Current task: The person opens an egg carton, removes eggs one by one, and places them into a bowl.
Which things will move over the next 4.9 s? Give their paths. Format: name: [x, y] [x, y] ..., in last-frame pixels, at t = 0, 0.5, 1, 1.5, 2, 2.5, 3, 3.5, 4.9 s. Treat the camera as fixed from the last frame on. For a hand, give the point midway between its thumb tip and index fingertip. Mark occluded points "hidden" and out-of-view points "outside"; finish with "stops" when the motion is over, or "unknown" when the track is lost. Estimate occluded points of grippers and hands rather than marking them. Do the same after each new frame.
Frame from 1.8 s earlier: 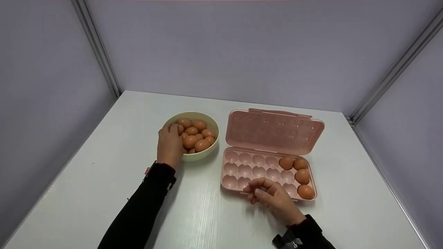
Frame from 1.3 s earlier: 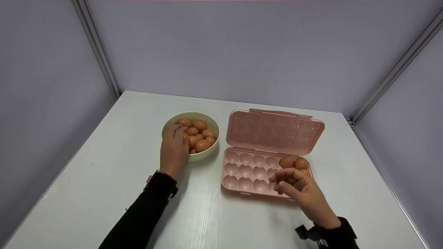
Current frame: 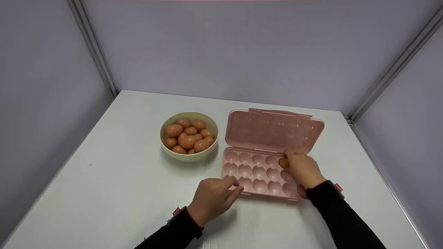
brown egg: hidden [274, 163] [251, 192] [250, 197] [250, 197] [232, 173] [185, 145] stops

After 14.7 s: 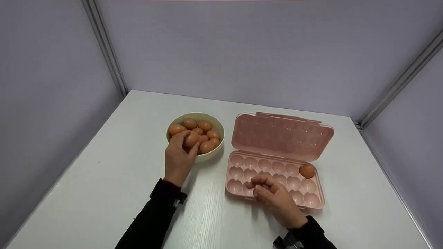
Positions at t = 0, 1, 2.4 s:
brown egg: [192, 139] [191, 136] [195, 130]

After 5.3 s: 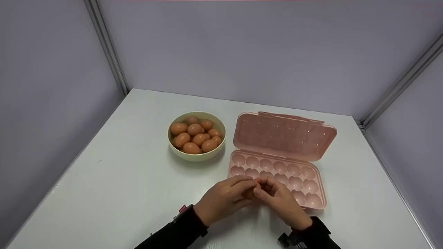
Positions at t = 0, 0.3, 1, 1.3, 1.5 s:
brown egg: [251, 192] [250, 193] [244, 184] [223, 155] [203, 133]
left hand: [254, 193] [255, 193] [246, 184] [224, 155] [209, 137]

